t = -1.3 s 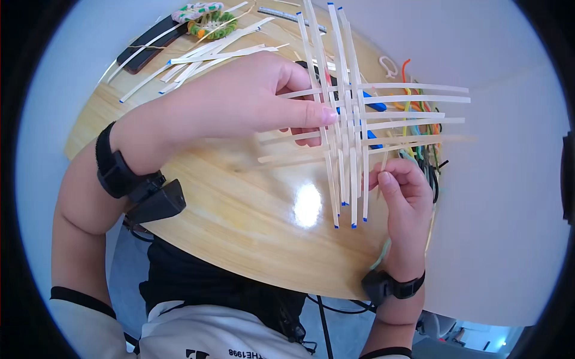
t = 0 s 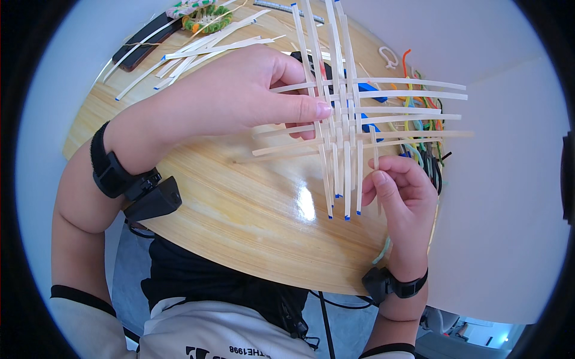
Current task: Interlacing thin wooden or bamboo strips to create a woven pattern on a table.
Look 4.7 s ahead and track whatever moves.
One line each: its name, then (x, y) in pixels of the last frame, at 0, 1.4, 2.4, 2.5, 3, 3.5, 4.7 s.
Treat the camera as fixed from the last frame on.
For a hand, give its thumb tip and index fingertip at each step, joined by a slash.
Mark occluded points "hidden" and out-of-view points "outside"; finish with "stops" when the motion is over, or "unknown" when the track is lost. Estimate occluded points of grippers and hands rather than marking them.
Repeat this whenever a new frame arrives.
woven bamboo strip lattice: (341, 117) hidden (340, 122) (336, 122) (329, 120) (329, 122) (336, 122)
single bamboo strip: (376, 167) (373, 169) (368, 176) (362, 177) (357, 182) (356, 182) (362, 184)
right hand: (374, 174)/(370, 163) (368, 178)/(365, 165) (365, 178)/(364, 161) (358, 179)/(361, 161) (352, 187)/(358, 138) (351, 187)/(359, 137) (359, 190)/(359, 142)

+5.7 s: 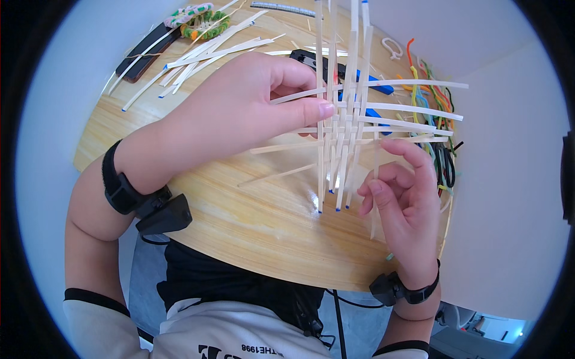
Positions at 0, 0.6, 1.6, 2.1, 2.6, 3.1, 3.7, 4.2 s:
woven bamboo strip lattice: (341, 124) (345, 117) (342, 129) (328, 133) (327, 136) (327, 147) (325, 143) (308, 140)
single bamboo strip: (376, 178) (380, 168) (384, 165) (375, 164) (376, 165) (378, 171) (365, 177) (334, 191)
left hand: (325, 116)/(314, 115) (327, 105)/(320, 114) (332, 122)/(329, 122) (329, 131)/(306, 134) (329, 137)/(312, 135) (326, 146)/(312, 148) (331, 141)/(317, 140) (311, 142)/(294, 141)
right hand: (371, 183)/(378, 144) (372, 172)/(381, 163) (378, 168)/(375, 148) (370, 174)/(361, 162) (373, 176)/(368, 168) (374, 173)/(363, 163) (364, 172)/(350, 155) (385, 166)/(383, 162)

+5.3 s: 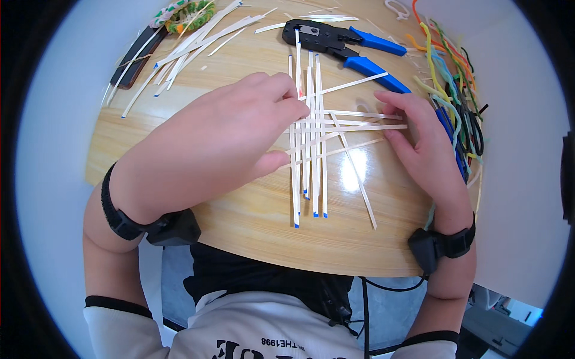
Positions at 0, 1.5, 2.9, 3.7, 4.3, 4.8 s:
woven bamboo strip lattice: (309, 128) (306, 127) (297, 124) stops
left hand: (275, 154)/(297, 114) (273, 157)/(299, 108) (263, 156)/(269, 99) unknown
right hand: (389, 133)/(380, 97) (363, 159)/(355, 132) (343, 142)/(331, 96) (343, 140)/(336, 101) unknown

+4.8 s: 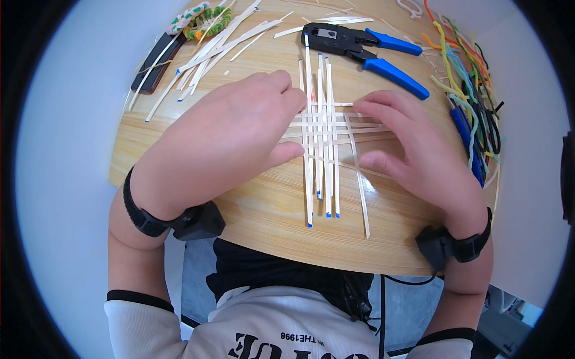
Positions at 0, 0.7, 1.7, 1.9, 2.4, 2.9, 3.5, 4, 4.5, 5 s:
right hand: (369, 158)/(361, 108) (376, 163)/(361, 118) (369, 153)/(362, 119) (372, 150)/(363, 118) (383, 152)/(383, 147) (377, 154)/(382, 147) (400, 146)/(404, 141) (381, 150)/(365, 117) (376, 143)/(364, 105) (369, 142)/(362, 113)

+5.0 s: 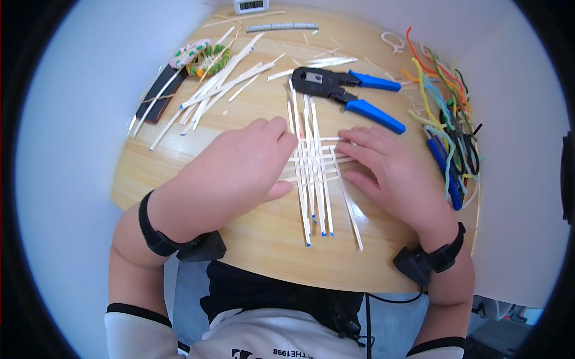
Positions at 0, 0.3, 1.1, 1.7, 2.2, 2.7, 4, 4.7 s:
woven bamboo strip lattice: (310, 160) (310, 158) (310, 156) (310, 163) (318, 171) (363, 162) (341, 155) (341, 156)
single bamboo strip: (346, 197) (346, 197) (346, 197) (346, 197) (356, 205) (407, 170) (394, 174) (394, 164)
right hand: (351, 174)/(345, 148) (348, 176)/(342, 148) (346, 176)/(341, 148) (371, 170)/(374, 150) (388, 182)/(392, 177) (405, 170)/(397, 163) (394, 182)/(395, 182) (437, 203)/(445, 190)

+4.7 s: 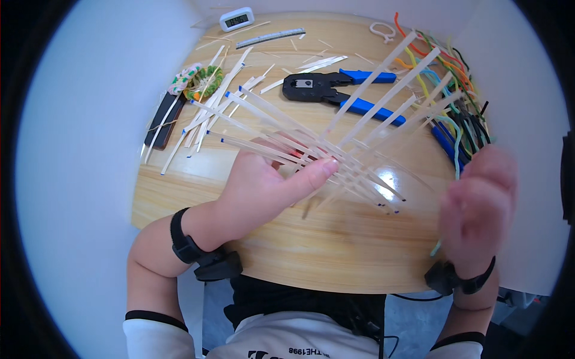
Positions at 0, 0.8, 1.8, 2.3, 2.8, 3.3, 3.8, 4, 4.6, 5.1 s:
woven bamboo strip lattice: (336, 162) (341, 173) (343, 178) (341, 176) (333, 159) (339, 170) (340, 178) (344, 193) (351, 205) (349, 208)
single bamboo strip: (391, 162) (383, 169) (396, 173) (389, 168) (400, 160) (396, 168) (387, 176) (385, 189) (406, 197) (405, 199)
left hand: (330, 172)/(327, 163) (337, 185)/(341, 157) (339, 192)/(341, 157) (334, 186)/(336, 150) (328, 163)/(329, 137) (333, 177)/(333, 150) (339, 181)/(341, 154) (345, 201)/(347, 173) (351, 207)/(358, 181) (351, 194)/(356, 186)
right hand: (441, 198)/(445, 184) (387, 199)/(371, 168) (388, 200)/(371, 168) (397, 194)/(390, 170) (400, 166)/(395, 159) (398, 175)/(392, 170) (427, 171)/(435, 159) (386, 202)/(389, 174) (381, 191)/(381, 177) (378, 191)/(378, 180)

